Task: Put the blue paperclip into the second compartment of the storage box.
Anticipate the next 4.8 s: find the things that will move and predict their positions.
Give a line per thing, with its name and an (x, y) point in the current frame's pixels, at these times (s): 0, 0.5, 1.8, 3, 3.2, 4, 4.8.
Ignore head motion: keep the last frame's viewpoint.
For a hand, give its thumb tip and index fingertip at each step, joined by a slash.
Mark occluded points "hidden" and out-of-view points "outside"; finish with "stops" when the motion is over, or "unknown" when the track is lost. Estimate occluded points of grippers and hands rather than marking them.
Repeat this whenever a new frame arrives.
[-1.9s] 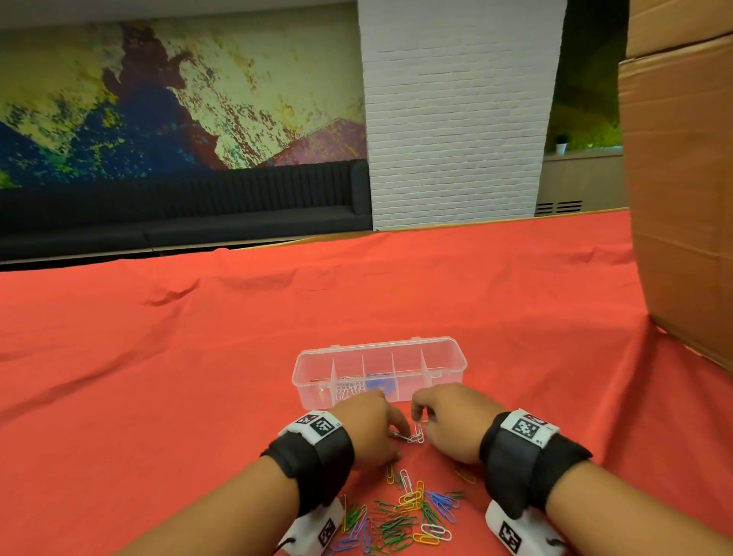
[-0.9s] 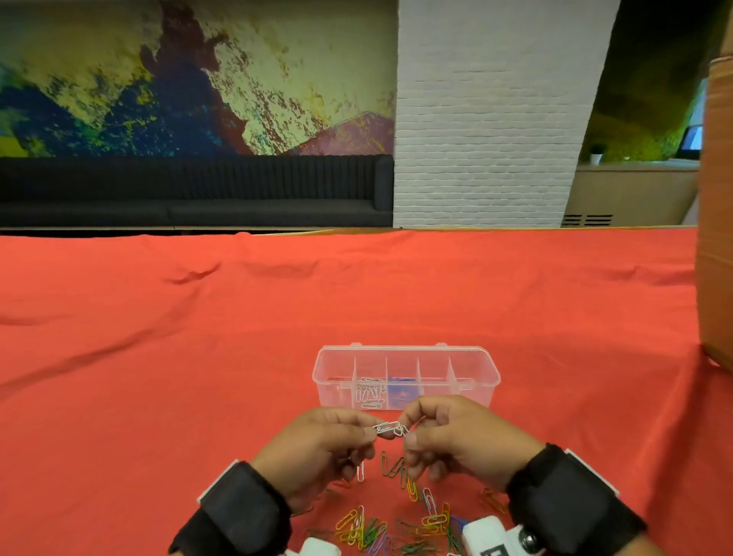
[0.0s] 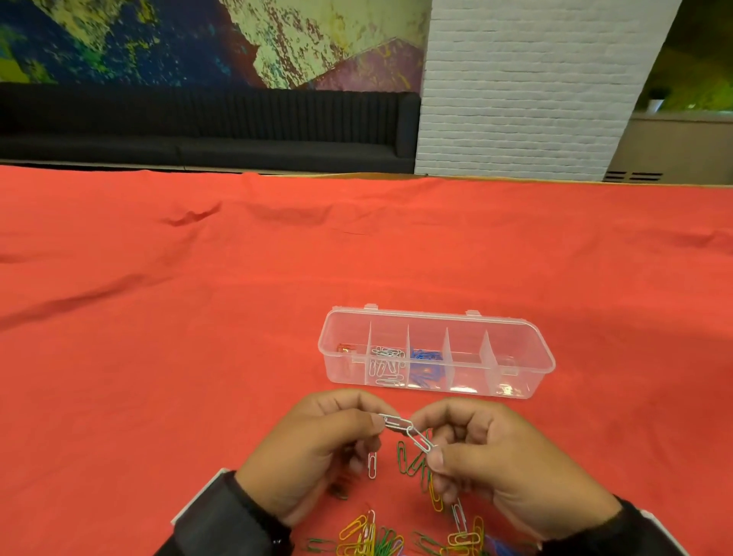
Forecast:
linked white paperclips: (408, 431) (415, 419) (420, 417) (369, 373) (350, 370) (378, 384) (392, 399)
white paperclip: hidden hidden hidden (463, 361) (416, 328) hidden hidden
left hand: (387, 430)/(399, 424) (407, 433)/(404, 426) (416, 434)/(401, 439) (362, 383)/(375, 381) (347, 375)/(360, 374) (366, 401)/(368, 384) (383, 415)/(387, 397)
right hand: (425, 464)/(408, 435) (428, 447)/(408, 409) (415, 439)/(424, 418) (471, 364)/(472, 353) (429, 327)/(425, 324) (395, 389)/(373, 372) (402, 403)/(394, 395)

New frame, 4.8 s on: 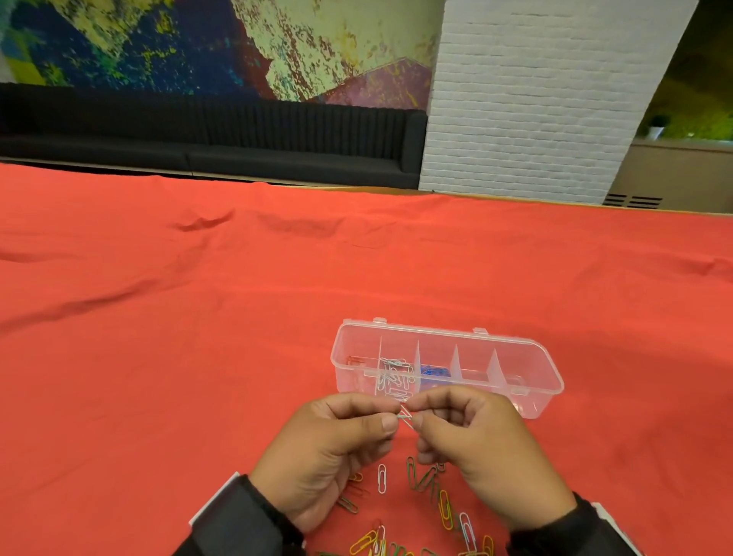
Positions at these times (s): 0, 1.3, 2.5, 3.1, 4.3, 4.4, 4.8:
white paperclip: (381, 478) (381, 478) (359, 449) (341, 426) hidden hidden hidden
bunch of white paperclips: hidden outside outside outside (518, 523) (522, 515) (527, 508)
left hand: (397, 433)/(401, 414) (404, 337)/(406, 328) (353, 450)/(359, 460) (331, 442)/(322, 421) outside/(376, 548) (348, 545)/(365, 536) outside/(356, 537)
right hand: (414, 421)/(407, 412) (526, 391)/(532, 383) (499, 491)/(493, 483) outside (495, 501)/(492, 497) (492, 497)/(496, 498) (491, 482)/(499, 496)

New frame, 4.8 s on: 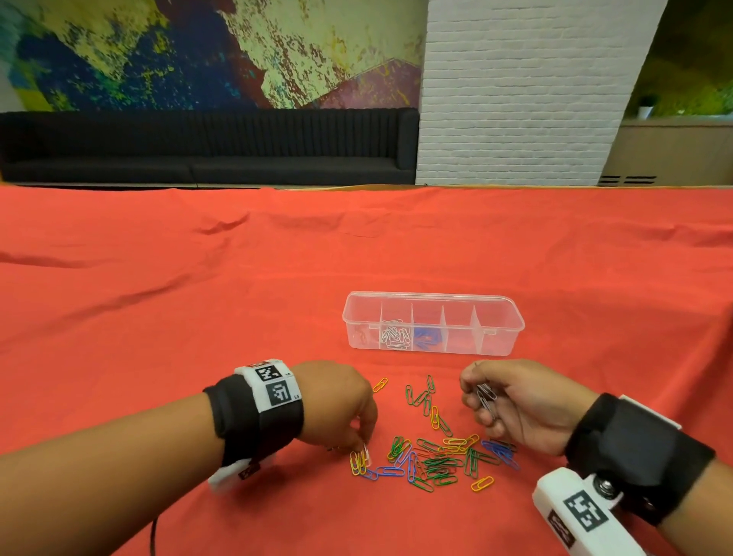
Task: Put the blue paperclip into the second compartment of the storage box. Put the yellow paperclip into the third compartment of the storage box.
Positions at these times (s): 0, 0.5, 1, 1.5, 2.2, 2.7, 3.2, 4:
bunch of white paperclips: (486, 395) (476, 379) (433, 317) hidden hidden hidden hidden hidden
left hand: (360, 444)/(369, 435) (364, 390)/(349, 396) (375, 303)/(385, 303) (393, 243)/(397, 281) (339, 461)/(347, 445) (341, 448)/(358, 440) (334, 419)/(334, 408) (327, 452)/(327, 442)
right hand: (461, 382)/(466, 389) (467, 347)/(448, 361) (439, 276)/(417, 301) (411, 244)/(399, 278) (509, 480)/(492, 476) (515, 451)/(515, 449) (507, 394)/(491, 400) (526, 422)/(534, 426)

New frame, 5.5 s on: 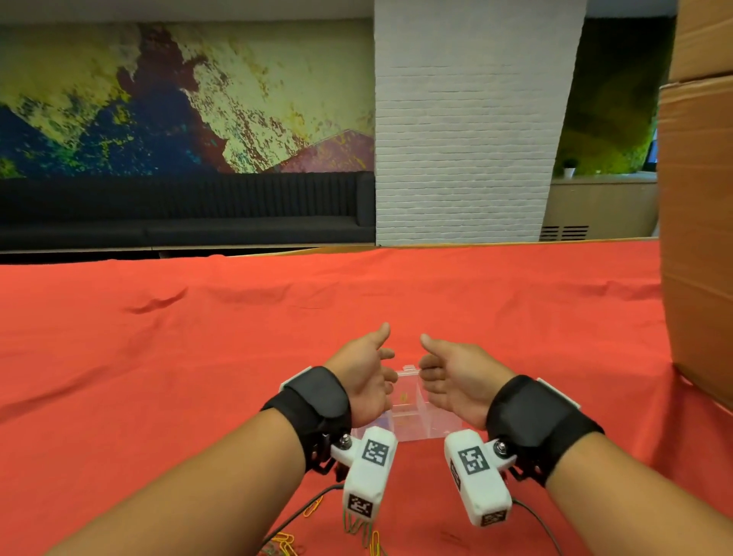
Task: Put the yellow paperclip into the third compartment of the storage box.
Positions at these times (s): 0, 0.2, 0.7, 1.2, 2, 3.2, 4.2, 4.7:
left hand: (389, 325)/(402, 355) (386, 366)/(389, 361) (312, 439)/(328, 416) (282, 541)/(285, 530) (274, 516)/(281, 522) (370, 386)/(361, 400) outside outside
right hand: (414, 338)/(415, 365) (435, 379)/(431, 381) (438, 443)/(434, 420) (359, 547)/(391, 528) (318, 504)/(306, 508) (408, 381)/(398, 377) outside outside

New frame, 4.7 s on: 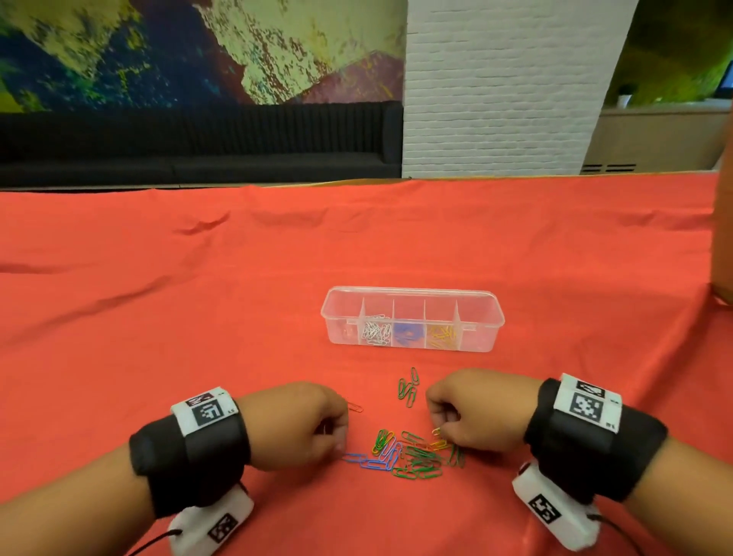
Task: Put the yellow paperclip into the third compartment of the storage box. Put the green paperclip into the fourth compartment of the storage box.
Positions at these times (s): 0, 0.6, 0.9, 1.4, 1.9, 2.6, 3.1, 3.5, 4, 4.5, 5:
bunch of yellow paperclips: (365, 450) (388, 436) (384, 437) (378, 440) (363, 380) (427, 290) (446, 315) hidden hidden hidden hidden
bunch of yellow paperclips: (438, 439) (442, 441) (441, 441) (459, 400) (453, 411) (448, 418) (473, 297) hidden hidden hidden hidden
left hand: (337, 442)/(338, 443) (380, 433)/(362, 424) (364, 416)/(354, 421) (370, 437)/(364, 425) (364, 395)/(364, 386) (420, 286)/(431, 286) (413, 299)/(421, 297) (349, 359)/(353, 361) (309, 392)/(321, 386) (320, 398)/(320, 395) (317, 385)/(337, 378)
right hand: (446, 420)/(442, 425) (456, 434)/(453, 428) (454, 434)/(450, 435) (462, 399)/(452, 394) (454, 427)/(447, 428) (444, 420)/(450, 423) (467, 307)/(470, 307) (451, 300)/(434, 290) (499, 405)/(484, 405) (440, 388)/(408, 381) (430, 378)/(418, 372)

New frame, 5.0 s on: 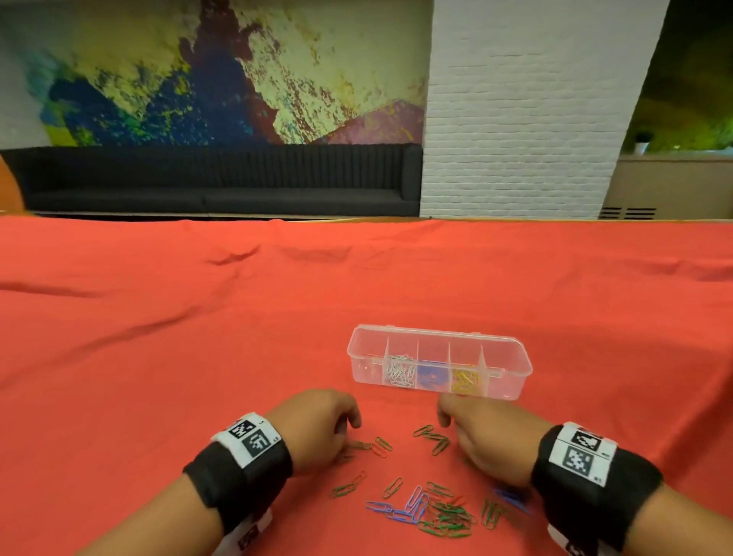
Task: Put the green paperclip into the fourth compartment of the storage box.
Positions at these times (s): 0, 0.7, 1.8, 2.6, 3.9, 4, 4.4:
bunch of green paperclips: (433, 438) hidden (429, 401) (435, 407) (433, 399) (427, 397) (431, 402)
left hand: (341, 427)/(360, 420) (359, 420)/(358, 409) (424, 402)/(426, 398) (427, 418)/(426, 414) (417, 393)/(422, 392) (416, 390)/(420, 388) (418, 396)/(419, 390)
right hand: (456, 427)/(443, 420) (460, 426)/(449, 425) (437, 412)/(441, 405) (440, 411)/(446, 411) (444, 405)/(441, 407) (440, 410)/(437, 403) (434, 424)/(427, 384)

